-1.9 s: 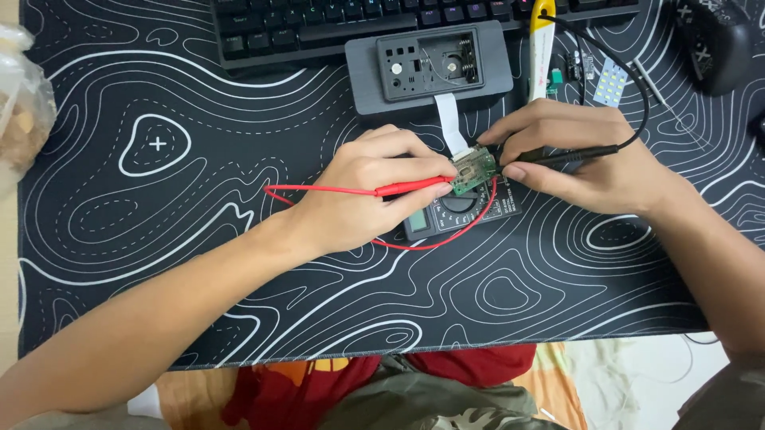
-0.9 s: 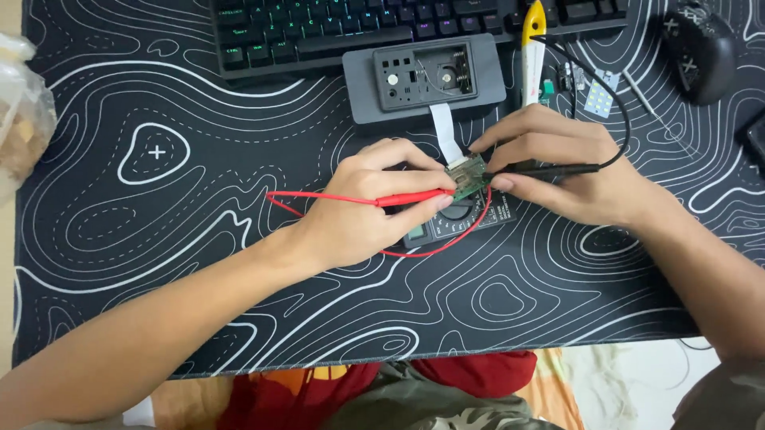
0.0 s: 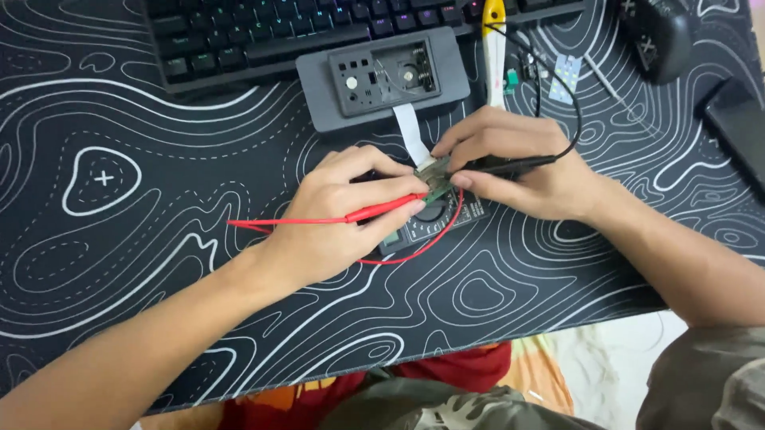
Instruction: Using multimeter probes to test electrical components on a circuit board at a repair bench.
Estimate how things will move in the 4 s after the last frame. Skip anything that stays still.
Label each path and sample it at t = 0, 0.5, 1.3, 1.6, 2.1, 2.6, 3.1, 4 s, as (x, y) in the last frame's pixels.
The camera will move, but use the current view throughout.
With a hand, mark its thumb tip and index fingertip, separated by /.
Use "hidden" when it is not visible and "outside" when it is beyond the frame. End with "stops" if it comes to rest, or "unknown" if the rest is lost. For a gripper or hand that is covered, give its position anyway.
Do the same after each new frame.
black multimeter probe: (508, 166) (512, 161) (521, 162) (516, 160) (516, 158) (520, 151) (506, 164) (474, 189)
small green circuit board: (436, 178) (436, 177) (457, 183) (455, 182) (454, 182) (453, 173) (453, 178) (427, 181)
right hand: (456, 181)/(447, 171) (461, 177)/(453, 166) (486, 181)/(469, 158) (486, 178)/(470, 162) (484, 180)/(464, 160) (484, 170)/(461, 149) (468, 177)/(461, 167) (432, 189)/(435, 184)

